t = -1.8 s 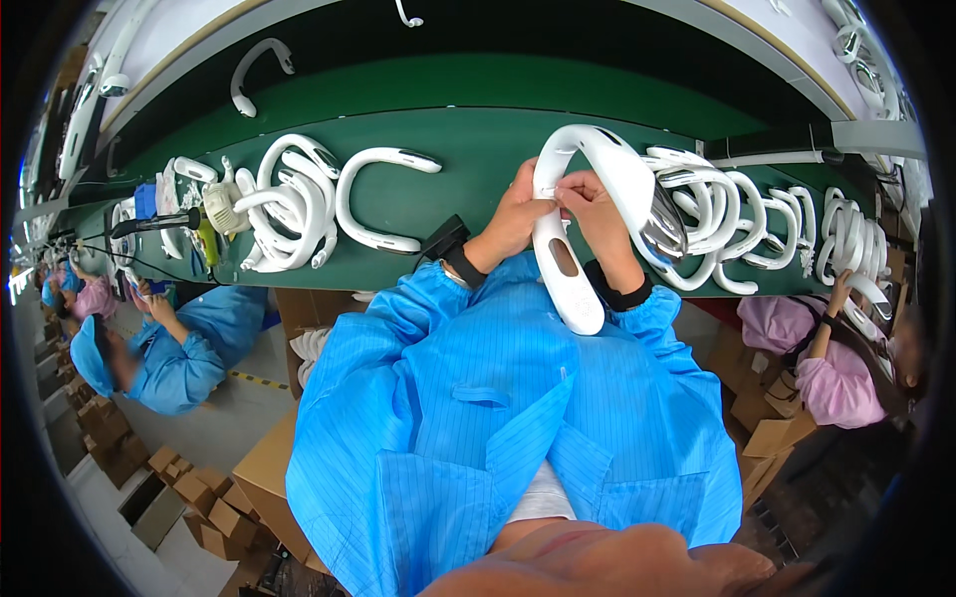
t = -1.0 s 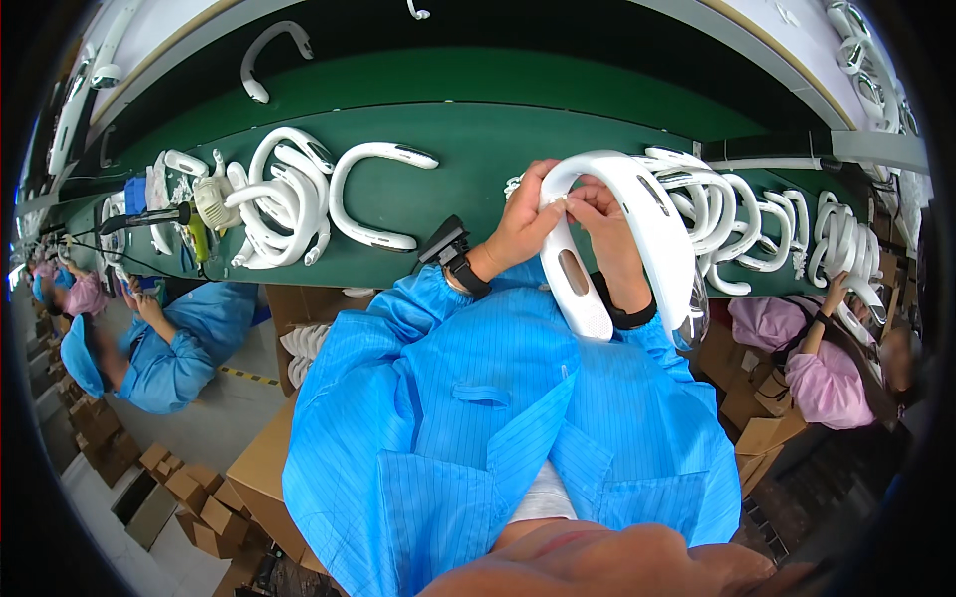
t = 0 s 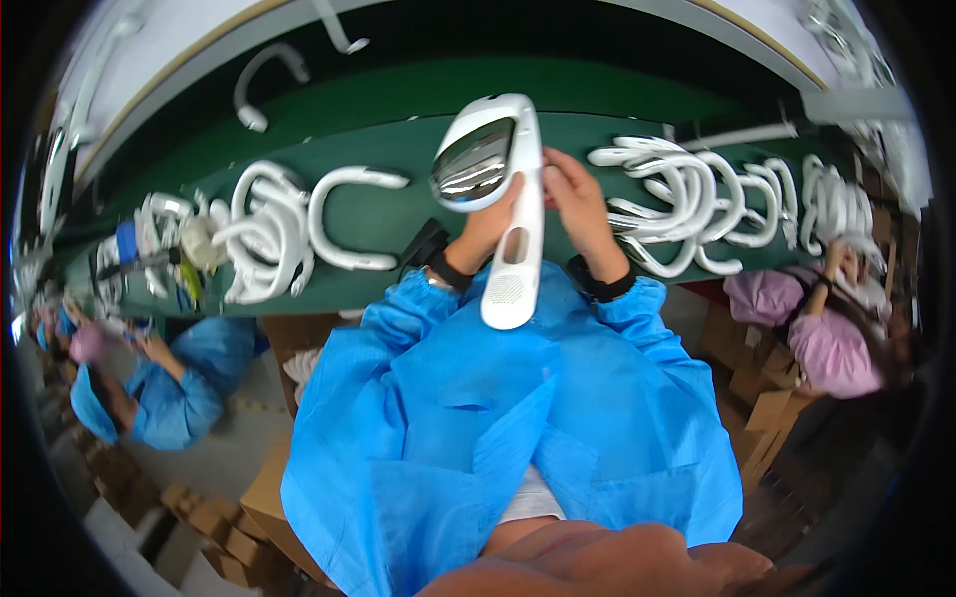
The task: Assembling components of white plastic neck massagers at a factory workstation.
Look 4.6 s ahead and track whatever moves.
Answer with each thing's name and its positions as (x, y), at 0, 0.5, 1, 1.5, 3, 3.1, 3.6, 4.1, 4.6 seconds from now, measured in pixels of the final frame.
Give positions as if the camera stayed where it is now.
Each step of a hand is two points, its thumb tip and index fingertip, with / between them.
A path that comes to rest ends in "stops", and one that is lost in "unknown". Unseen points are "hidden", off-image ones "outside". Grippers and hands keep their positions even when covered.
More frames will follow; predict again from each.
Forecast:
white U-shaped neck massager: (505, 127) (651, 145) (756, 179) (746, 171) hidden hidden hidden hidden hidden
white U-shaped neck massager: (260, 61) (260, 61) (260, 61) (260, 61) (376, 75) (378, 78) (428, 138) (484, 156) (516, 140)
left hand: (520, 183)/(530, 169) (647, 181)/(646, 162) (528, 154)/(521, 145) (369, 178)/(357, 167) (383, 95)/(391, 90) (387, 98)/(395, 93) (442, 181)/(449, 168) (504, 218)/(492, 184) (507, 207)/(500, 175)
right hand: (548, 173)/(541, 155) (645, 230)/(623, 227) (742, 225)/(735, 234) (753, 228)/(763, 237) (511, 202)/(511, 199) (512, 202)/(512, 200) (526, 186)/(521, 182) (519, 202)/(514, 190) (511, 197)/(509, 193)

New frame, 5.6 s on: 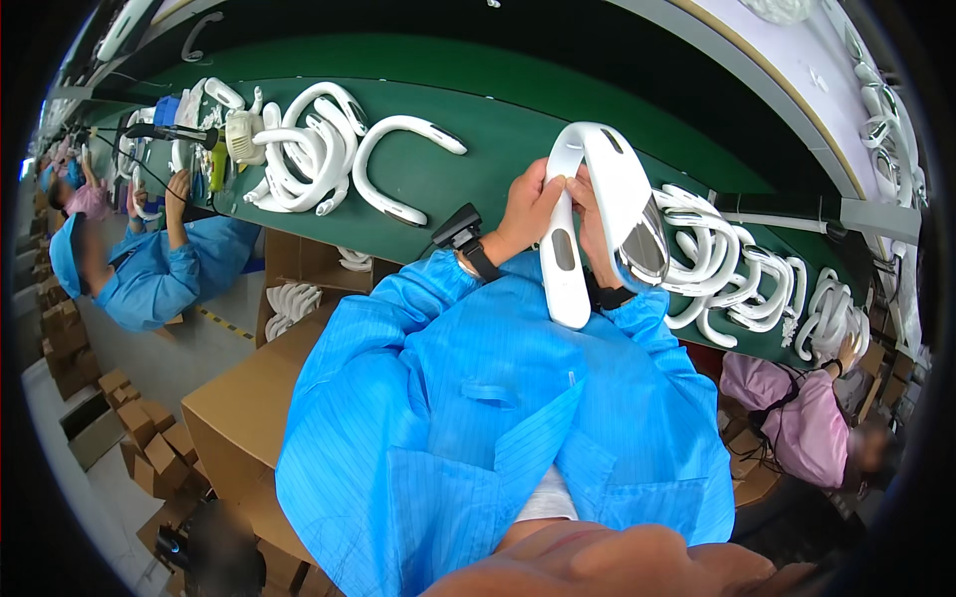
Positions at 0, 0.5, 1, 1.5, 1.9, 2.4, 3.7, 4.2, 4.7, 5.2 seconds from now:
white U-shaped neck massager: (589, 136) (577, 136) (671, 144) (782, 263) (780, 276) (769, 261) hidden hidden hidden hidden
white U-shaped neck massager: (363, 152) (363, 152) (363, 152) (363, 152) (363, 152) (363, 152) (395, 143) (411, 147) (414, 168) (457, 191)
small white plastic insert: hidden hidden hidden hidden hidden hidden (558, 214) (570, 216) (576, 203) (517, 189)
left hand: (561, 185)/(567, 174) (582, 191)/(585, 177) (674, 202)/(679, 187) (660, 206)/(656, 193) (588, 194)/(585, 187) (545, 194)/(541, 189) (423, 176)/(426, 192) (433, 156)/(416, 162) (415, 146)/(403, 131) (424, 215)/(434, 215)
right hand: (581, 196)/(581, 176) (608, 202)/(584, 196) (649, 263)/(636, 243) (736, 319)/(737, 316) (739, 317)/(733, 317) (730, 320)/(735, 330) (563, 221)/(567, 218) (576, 221)/(577, 218) (583, 213)/(576, 206) (529, 196)/(522, 190)

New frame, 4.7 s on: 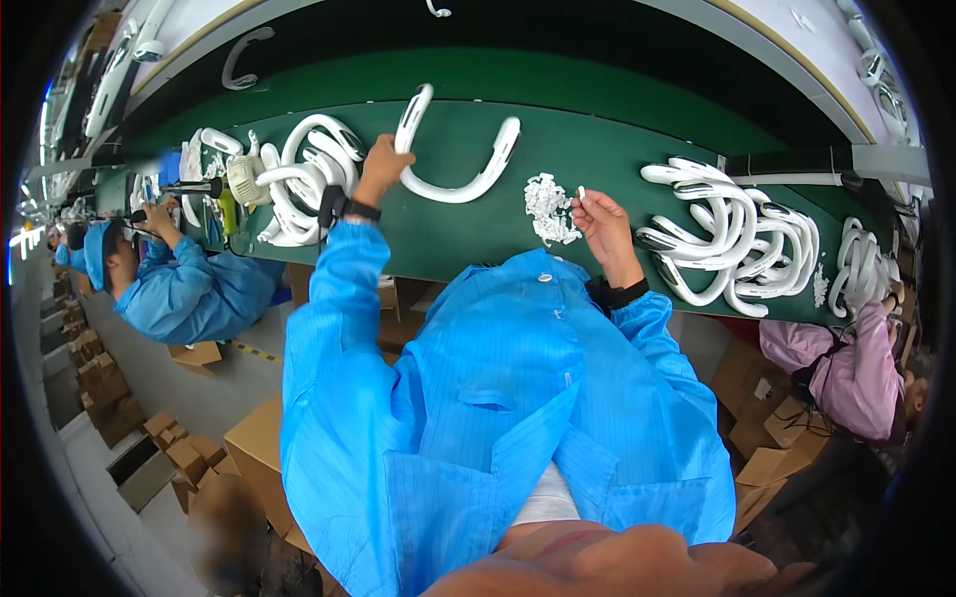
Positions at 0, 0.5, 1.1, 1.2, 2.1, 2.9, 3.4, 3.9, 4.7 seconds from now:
white U-shaped neck massager: (415, 182) (458, 199) (480, 161) (487, 151) (511, 179) (513, 156) (490, 76) (732, 163) (845, 259)
small white plastic insert: (581, 193) (520, 187) hidden hidden hidden hidden hidden hidden hidden
left hand: (412, 160)/(399, 147) (433, 227)/(443, 225) (473, 238)/(468, 198) (479, 219)/(473, 188) (492, 203)/(490, 176) (495, 186)/(495, 162) (519, 139)/(535, 141) (708, 190)/(714, 182) (661, 202)/(656, 194)
right hand: (589, 202)/(582, 195) (533, 192)/(526, 188) (482, 210)/(479, 208) (486, 202)/(483, 198) (507, 202)/(503, 194) (511, 188)/(512, 168) (559, 184)/(545, 179) (666, 273)/(639, 243) (784, 281)/(795, 289)

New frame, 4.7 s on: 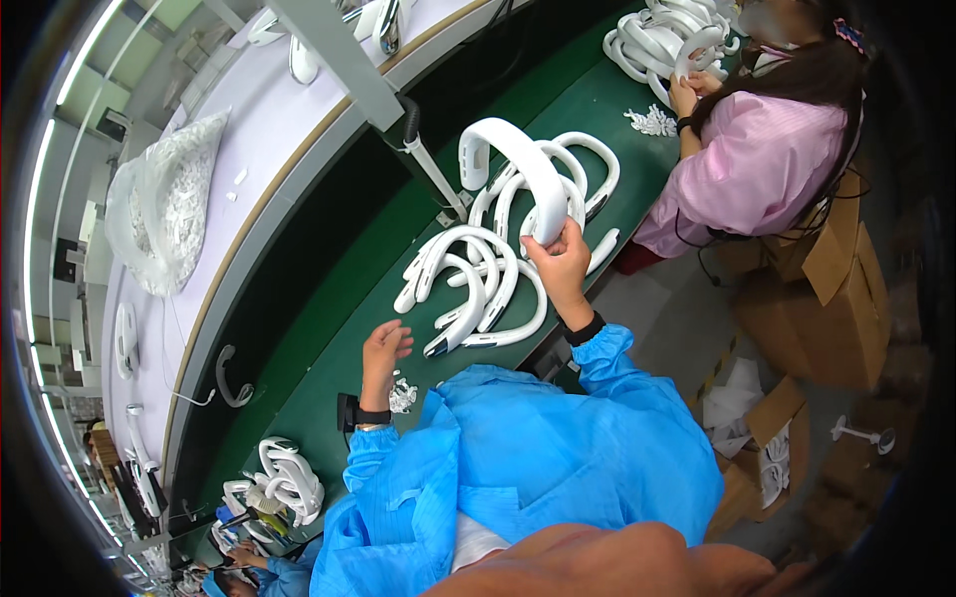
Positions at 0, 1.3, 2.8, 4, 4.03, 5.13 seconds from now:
white U-shaped neck massager: (518, 149) (579, 113) hidden hidden hidden hidden
white U-shaped neck massager: (221, 375) (221, 375) hidden (353, 384) (355, 384) (338, 330)
left hand: (399, 333)/(402, 326) (373, 401)/(377, 402) (269, 340)/(265, 341) (359, 420)/(363, 410) (361, 419)/(365, 411) (332, 410)/(318, 400)
right hand: (526, 244)/(552, 224) (628, 151)/(629, 164) (410, 364)/(413, 360) (363, 396)/(360, 396) (362, 402)/(359, 401) (330, 403)/(328, 400)

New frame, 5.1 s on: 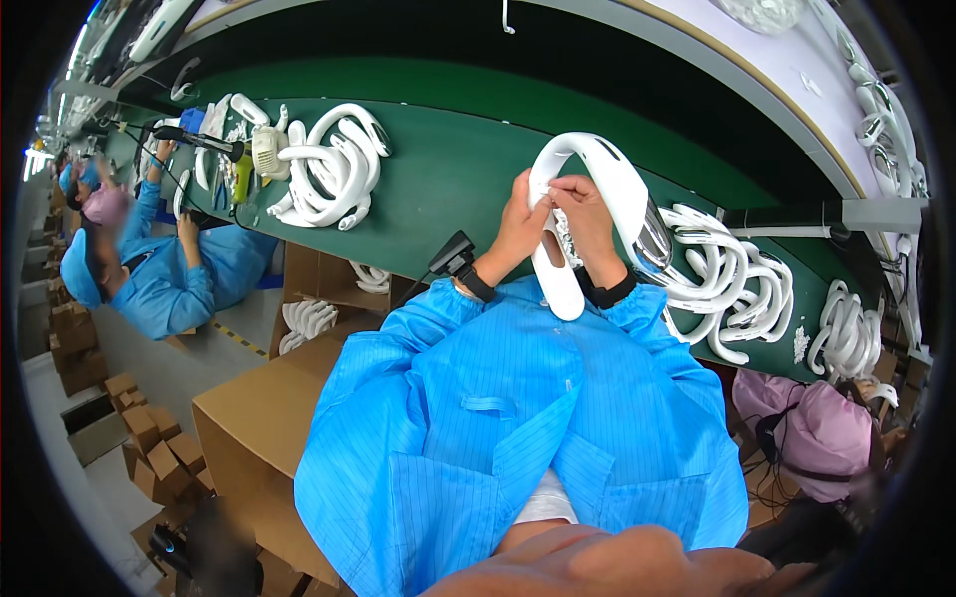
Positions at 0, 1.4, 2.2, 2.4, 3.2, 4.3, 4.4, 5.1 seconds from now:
white U-shaped neck massager: (580, 143) (614, 182) (608, 181) (611, 181) (542, 149) (591, 148) (593, 157) (835, 325)
left hand: (548, 202)/(540, 175) (577, 201)/(580, 175) (584, 205)/(581, 174) (584, 206)/(584, 176) (563, 187)/(575, 188) (590, 170)/(597, 172) (589, 178)/(595, 179) (698, 246)/(693, 235)
right hand: (557, 197)/(555, 190) (582, 199)/(583, 174) (592, 198)/(585, 173) (596, 194)/(593, 172) (581, 185)/(570, 182) (650, 223)/(637, 213) (647, 224)/(630, 216) (782, 324)/(782, 318)

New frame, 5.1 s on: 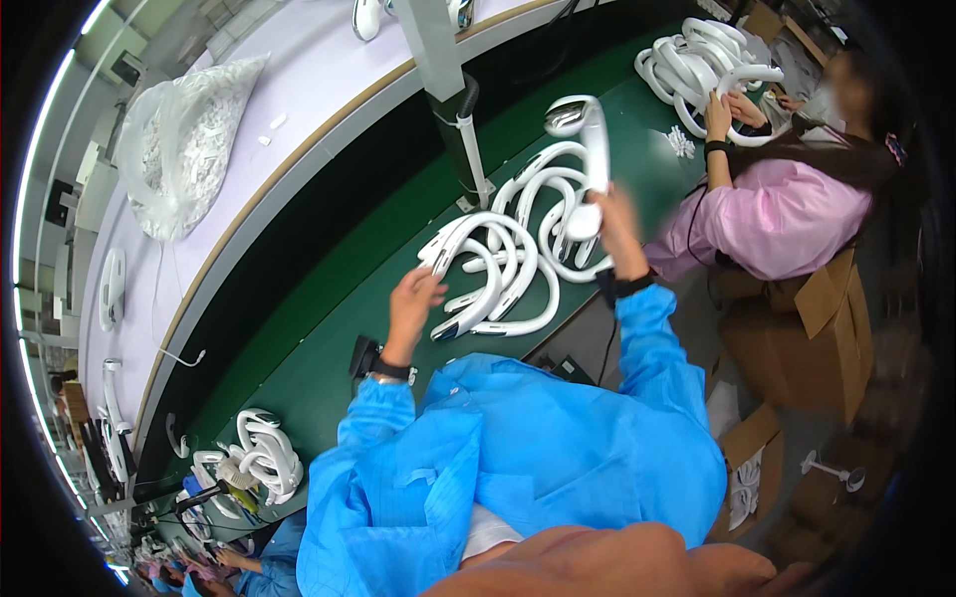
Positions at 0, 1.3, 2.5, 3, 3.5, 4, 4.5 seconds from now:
white U-shaped neck massager: (112, 393) (112, 393) (115, 287) (113, 275) (73, 373) (264, 428) (314, 399)
left hand: (431, 284)/(430, 274) (366, 407)/(368, 409) (116, 276)/(110, 270) (123, 273)/(109, 266) (102, 429)/(100, 419) (296, 456)/(300, 445) (320, 433)/(318, 414)
right hand: (591, 198)/(592, 190) (357, 224)/(347, 218) (245, 332)/(240, 326) (305, 106)/(294, 96) (296, 111)/(293, 101) (405, 347)/(392, 340) (402, 348)/(400, 344)

